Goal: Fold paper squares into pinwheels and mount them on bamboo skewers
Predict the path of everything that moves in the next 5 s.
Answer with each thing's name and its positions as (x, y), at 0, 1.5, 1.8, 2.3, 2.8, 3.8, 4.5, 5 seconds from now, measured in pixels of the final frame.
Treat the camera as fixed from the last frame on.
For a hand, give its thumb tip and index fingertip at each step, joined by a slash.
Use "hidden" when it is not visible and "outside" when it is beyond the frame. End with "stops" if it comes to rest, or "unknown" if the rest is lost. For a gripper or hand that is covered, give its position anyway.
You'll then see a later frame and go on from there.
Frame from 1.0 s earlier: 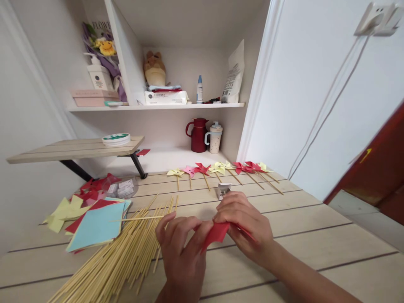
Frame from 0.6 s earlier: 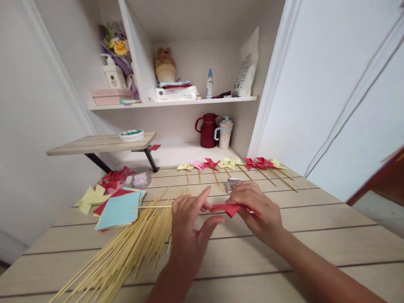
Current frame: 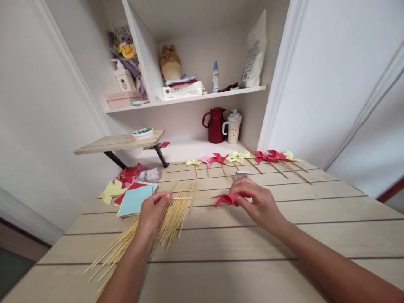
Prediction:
red paper pinwheel: (229, 199) (250, 172) (249, 173) (243, 176) (236, 179) (233, 207) (241, 205) (241, 203)
bamboo skewer: hidden (205, 215) (216, 212) (219, 205) (222, 204) (217, 189) (225, 195) (227, 196)
left hand: (173, 193)/(173, 195) (197, 214)/(197, 219) (216, 216)/(215, 215) (215, 205)/(215, 210) (216, 205)/(217, 210) (215, 192)/(220, 194) (218, 203)/(222, 213) (216, 203)/(227, 209)
right hand: (235, 194)/(231, 198) (250, 174)/(248, 172) (249, 175)/(248, 172) (242, 179)/(240, 180) (236, 182)/(235, 183) (238, 201)/(230, 203) (244, 199)/(236, 196) (246, 198)/(237, 194)

